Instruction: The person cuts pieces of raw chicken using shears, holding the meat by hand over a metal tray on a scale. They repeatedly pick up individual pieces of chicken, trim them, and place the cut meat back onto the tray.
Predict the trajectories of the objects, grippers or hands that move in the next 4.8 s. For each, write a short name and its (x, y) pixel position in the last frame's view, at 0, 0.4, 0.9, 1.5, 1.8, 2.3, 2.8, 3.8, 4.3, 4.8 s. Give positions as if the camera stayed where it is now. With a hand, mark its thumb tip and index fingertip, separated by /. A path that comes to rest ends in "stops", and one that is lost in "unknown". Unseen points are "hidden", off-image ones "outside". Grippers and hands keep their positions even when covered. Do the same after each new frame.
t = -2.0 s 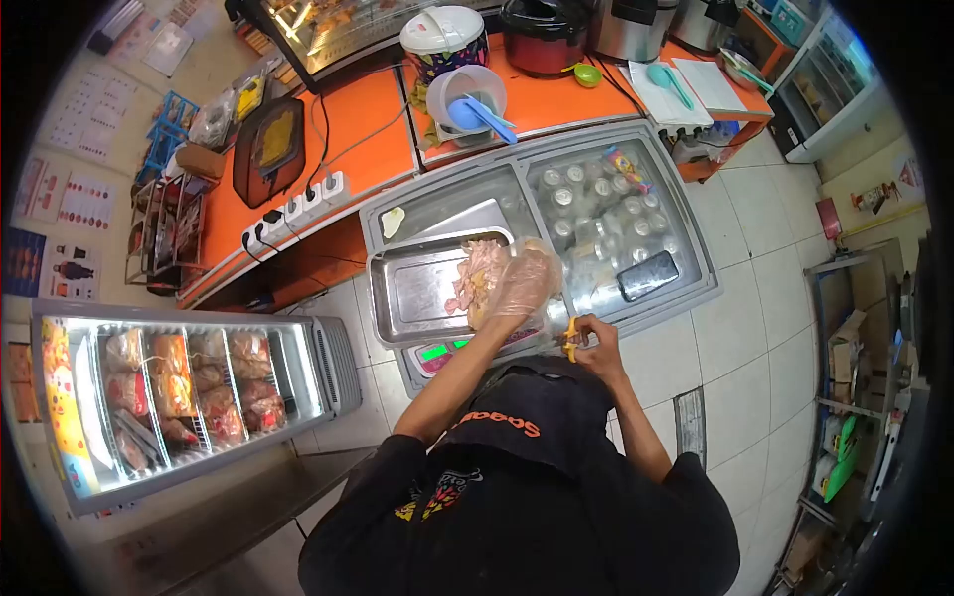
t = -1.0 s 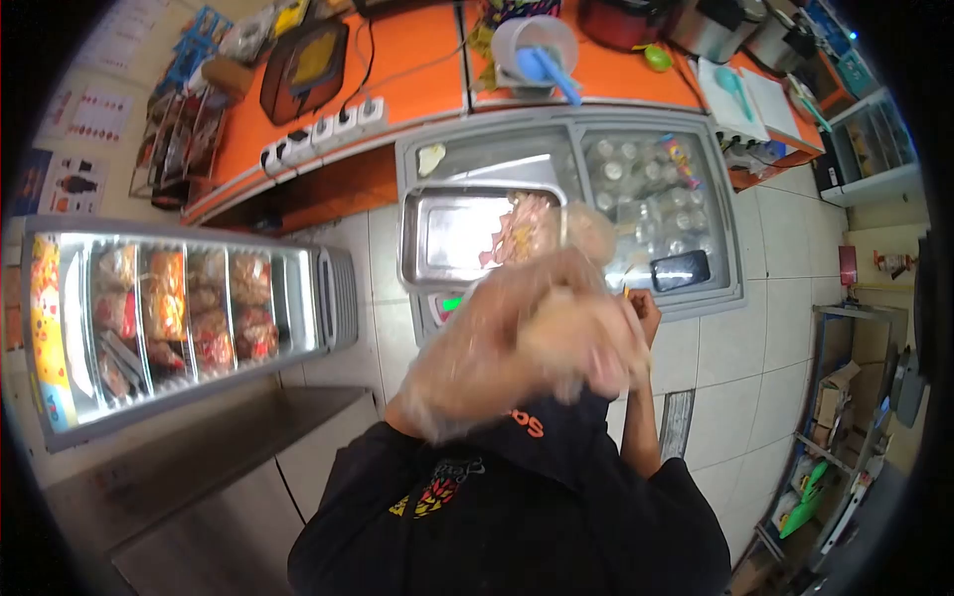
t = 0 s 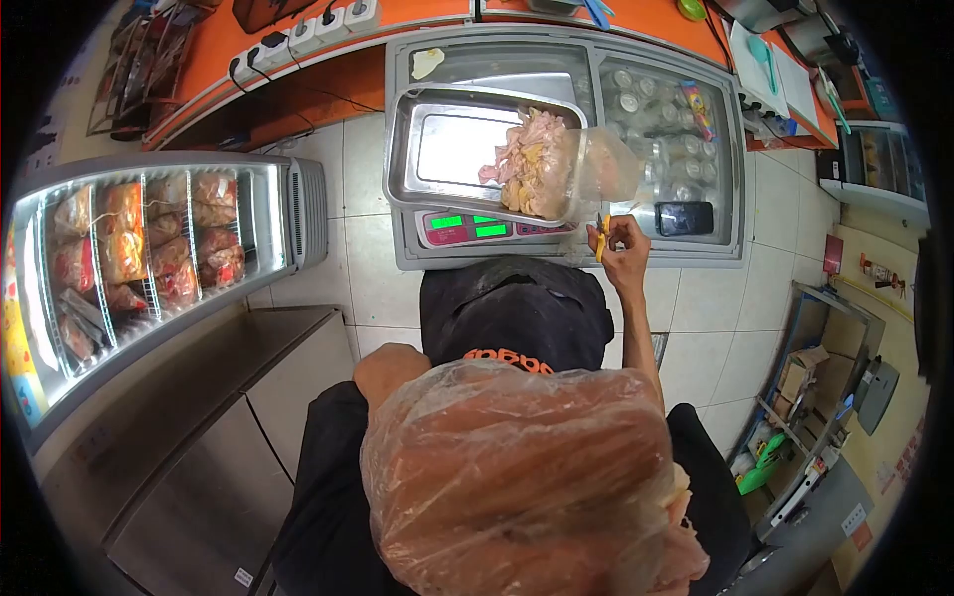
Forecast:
yellow-handled shears: (602, 235) (601, 232) (601, 224) (575, 222) (520, 212) (506, 188) (527, 190) (433, 216) (444, 200) (455, 194)
raw chicken piece: (686, 533) (680, 530) (563, 284) (449, 148) (458, 155) (479, 149) (471, 151) (413, 172) (415, 165) (425, 167)
left hand: (633, 586)/(658, 533) (620, 577)/(659, 511) (558, 323)/(576, 267) (429, 118)/(436, 127) (444, 111)/(445, 121) (486, 155)/(484, 128) (449, 141)/(444, 136) (408, 181)/(420, 172) (417, 185)/(416, 172) (427, 185)/(432, 162)
right hand: (591, 229)/(607, 230) (589, 226)/(606, 227) (590, 223)/(606, 223) (560, 231)/(578, 222) (505, 251)/(515, 214) (494, 226)/(504, 203) (508, 217)/(526, 209) (421, 265)/(423, 220) (426, 237)/(435, 219) (436, 219)/(452, 217)

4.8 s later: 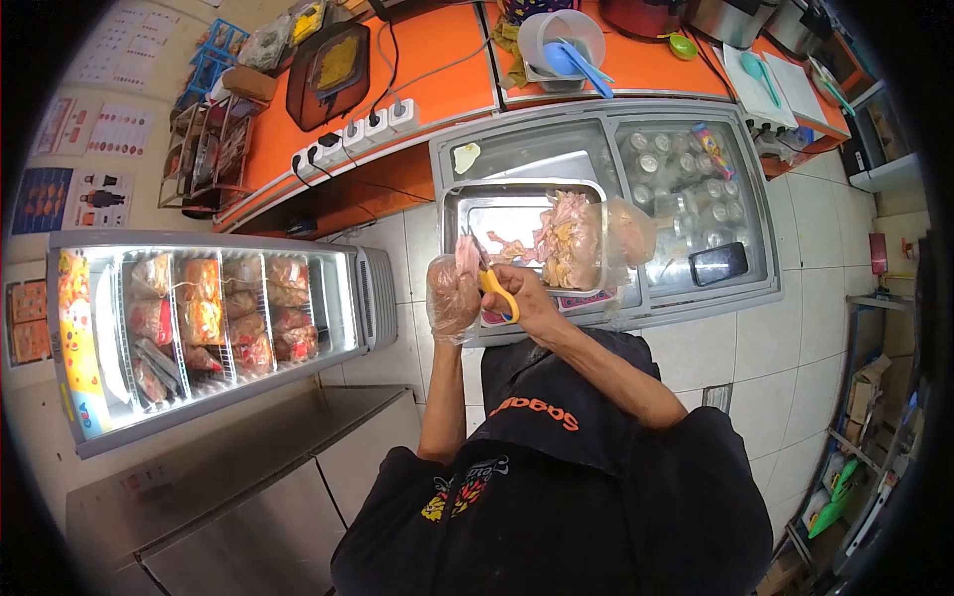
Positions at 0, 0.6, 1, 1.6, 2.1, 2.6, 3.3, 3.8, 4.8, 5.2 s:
yellow-handled shears: (489, 279) (498, 268) (504, 263) (534, 244) (618, 238) (559, 266) (546, 261) (528, 296) (503, 285) (506, 277)
raw chicken piece: (467, 258) (477, 252) (482, 242) (507, 238) (519, 245) (493, 243) (495, 236) (463, 248) (479, 259) (482, 261)
left hand: (470, 272)/(472, 253) (489, 268)/(483, 252) (496, 262)/(488, 243) (501, 257)/(499, 248) (519, 254)/(526, 225) (490, 233)/(492, 226) (474, 217)/(486, 219) (469, 234)/(463, 230) (481, 261)/(483, 260) (490, 272)/(490, 266)
right hand: (475, 299)/(489, 297) (487, 287)/(497, 285) (490, 280)/(505, 284) (518, 250)/(529, 253) (601, 242)/(602, 244) (546, 283)/(563, 281) (533, 281)/(548, 278) (521, 313)/(524, 307) (489, 305)/(500, 296) (499, 289)/(502, 296)

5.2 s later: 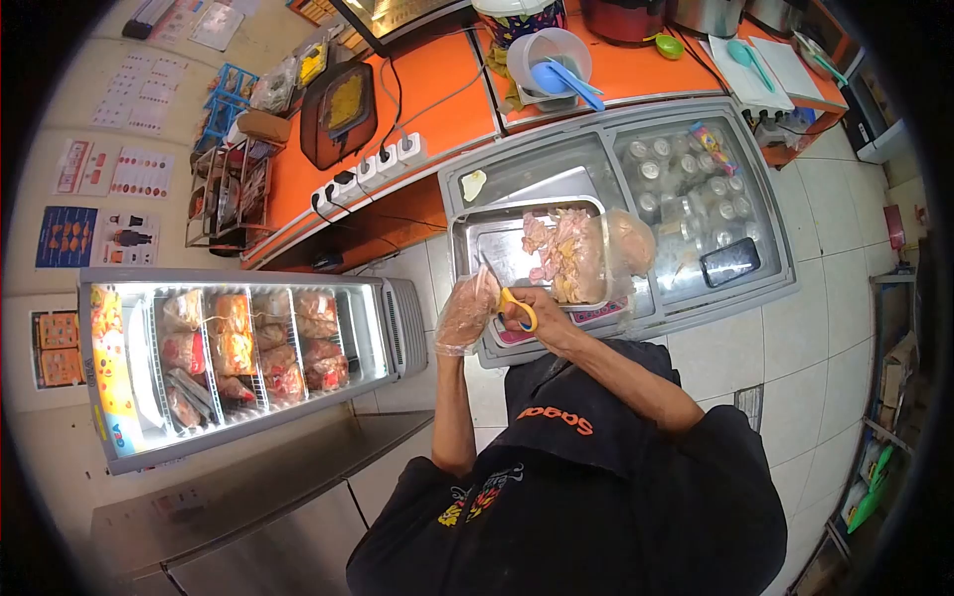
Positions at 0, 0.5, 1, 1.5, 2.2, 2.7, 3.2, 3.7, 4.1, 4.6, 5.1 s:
yellow-handled shears: (505, 297) (512, 286) (624, 237) (611, 295) (677, 310) (648, 311) (650, 308) (653, 294) (566, 314) (540, 317) (554, 333)
raw chicken piece: (484, 283) (494, 281) (539, 256) hidden hidden hidden hidden hidden hidden hidden hidden
raw chicken piece: hidden hidden hidden hidden hidden hidden (632, 244) (630, 230) (538, 246) (493, 286) (508, 297)
left hand: (492, 293)/(492, 288) (503, 294)/(500, 284) (548, 258)/(534, 221) (522, 237)/(494, 218) (637, 245)/(634, 240) (631, 231)/(632, 231) (643, 242)/(637, 228) (615, 216)/(606, 181) (544, 257)/(525, 213) (461, 291)/(468, 269) (523, 302)/(492, 258)
right hand: (498, 307)/(504, 314) (502, 301)/(504, 303) (607, 251)/(613, 247) (588, 309)/(608, 292) (652, 322)/(676, 314) (628, 319)/(646, 312) (632, 315)/(652, 306) (633, 306)/(651, 296) (573, 341)/(546, 317) (526, 347)/(545, 322) (545, 375)/(548, 334)

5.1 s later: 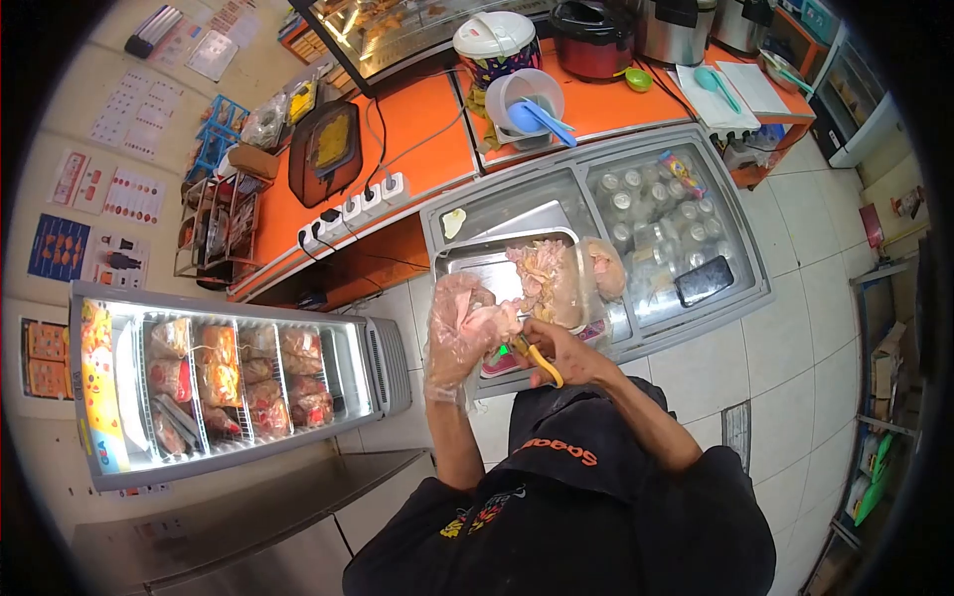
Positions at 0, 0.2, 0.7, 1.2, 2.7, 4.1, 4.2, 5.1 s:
yellow-handled shears: (531, 352) (512, 361) (466, 382) (461, 359) (531, 283) (493, 349) (490, 348) (484, 361)
raw chicken piece: (486, 317) (452, 336) (409, 371) (440, 338) (497, 312) (469, 330) (464, 327) (452, 332)
small cut chicken strip: hidden hidden hidden hidden (502, 298) (489, 282) stops
left hand: (500, 321)/(470, 282) (479, 343)/(430, 302) (415, 367)/(378, 333) (435, 337)/(444, 326) (499, 324)/(496, 306) (478, 329)/(482, 334) (477, 327)/(467, 324) (458, 336)/(422, 282)
right hand: (524, 392)/(525, 353) (516, 403)/(502, 371) (482, 423)/(439, 383) (453, 394)/(463, 365) (515, 293)/(531, 298) (487, 378)/(477, 355) (484, 374)/(479, 352) (490, 387)/(484, 368)

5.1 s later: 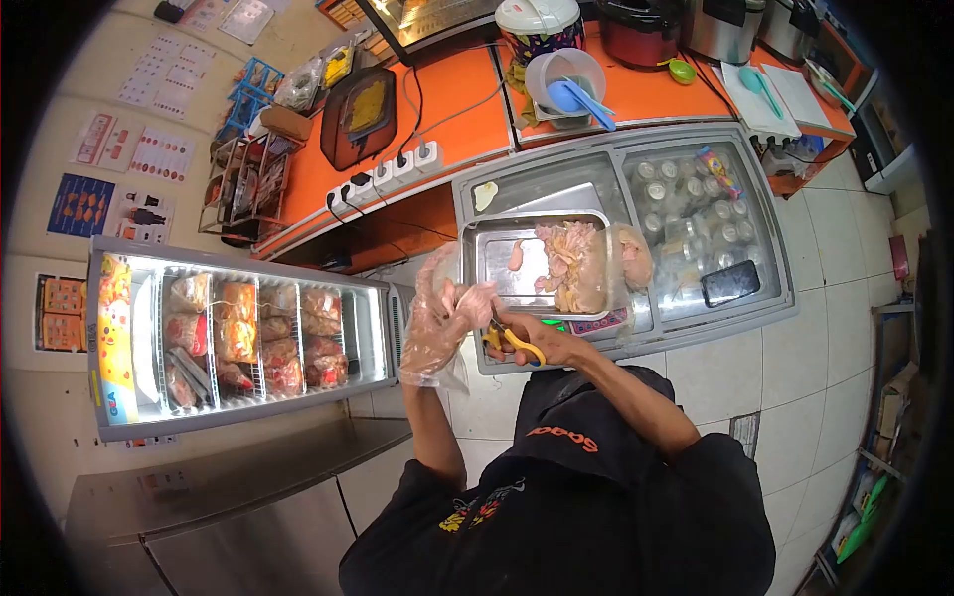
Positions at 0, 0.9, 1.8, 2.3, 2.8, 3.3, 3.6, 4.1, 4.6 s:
yellow-handled shears: (502, 337) (498, 322) (498, 331) (479, 329) (488, 321) (486, 322) (487, 317) (492, 310) (502, 287)
raw chicken piece: (473, 304) (475, 299) (449, 294) (465, 295) (466, 292) (464, 290) (469, 283) (468, 279) (487, 270)
left hand: (479, 309)/(447, 251) (482, 298)/(480, 307) (440, 280)/(420, 239) (459, 291)/(450, 263) (473, 300)/(473, 292) (472, 298)/(471, 282) (475, 300)/(475, 284) (476, 298)/(475, 272) (486, 291)/(494, 266)
right hand: (506, 363)/(502, 344) (494, 354)/(483, 328) (491, 359)/(497, 338) (476, 358)/(462, 332) (478, 351)/(477, 327) (472, 348)/(479, 334) (468, 331)/(479, 327) (479, 324)/(481, 324) (490, 298)/(493, 302)

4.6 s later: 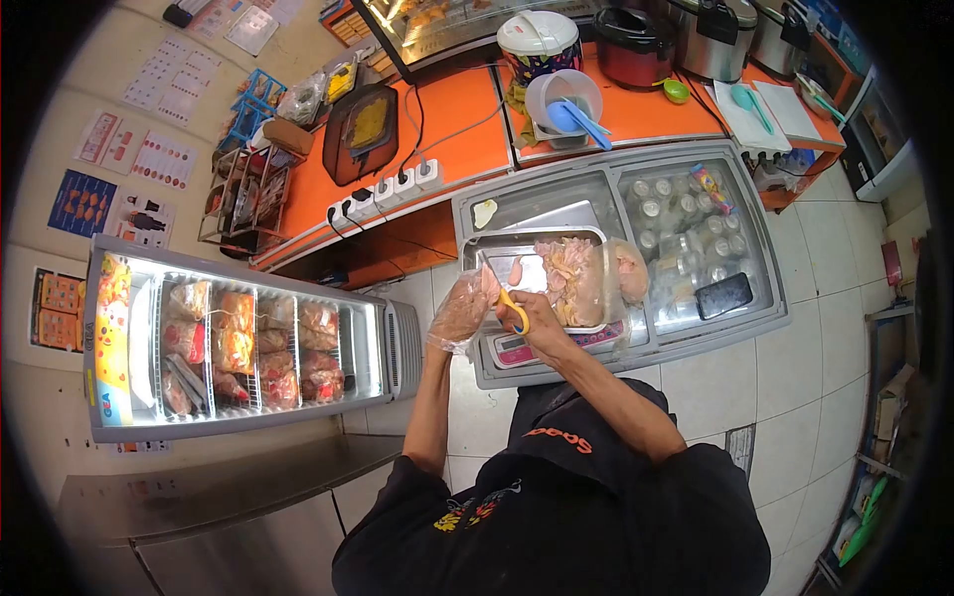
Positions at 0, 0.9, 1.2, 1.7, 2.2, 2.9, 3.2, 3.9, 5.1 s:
yellow-handled shears: (505, 298) (645, 286) (649, 284) (562, 332) (553, 369) (643, 326) (644, 337) (646, 331) hidden
raw chicken piece: (489, 283) (512, 273) (525, 271) hidden hidden hidden hidden hidden hidden
raw chicken piece: hidden hidden hidden hidden hidden hidden hidden (601, 243) (596, 326)
left hand: (488, 303)/(497, 279) (502, 291)/(504, 264) (545, 299)/(524, 264) (518, 283)/(503, 271) (532, 285)/(525, 285) (594, 285)/(597, 260) (633, 263)/(631, 261) (614, 244)/(612, 230) (585, 293)/(572, 259)
right hand: (494, 308)/(496, 312) (626, 288)/(641, 291) (626, 288)/(646, 286) (547, 347)/(564, 323) (556, 375)/(557, 362) (626, 332)/(643, 327) (629, 339)/(648, 335) (626, 341)/(644, 328) (608, 324)/(596, 297)

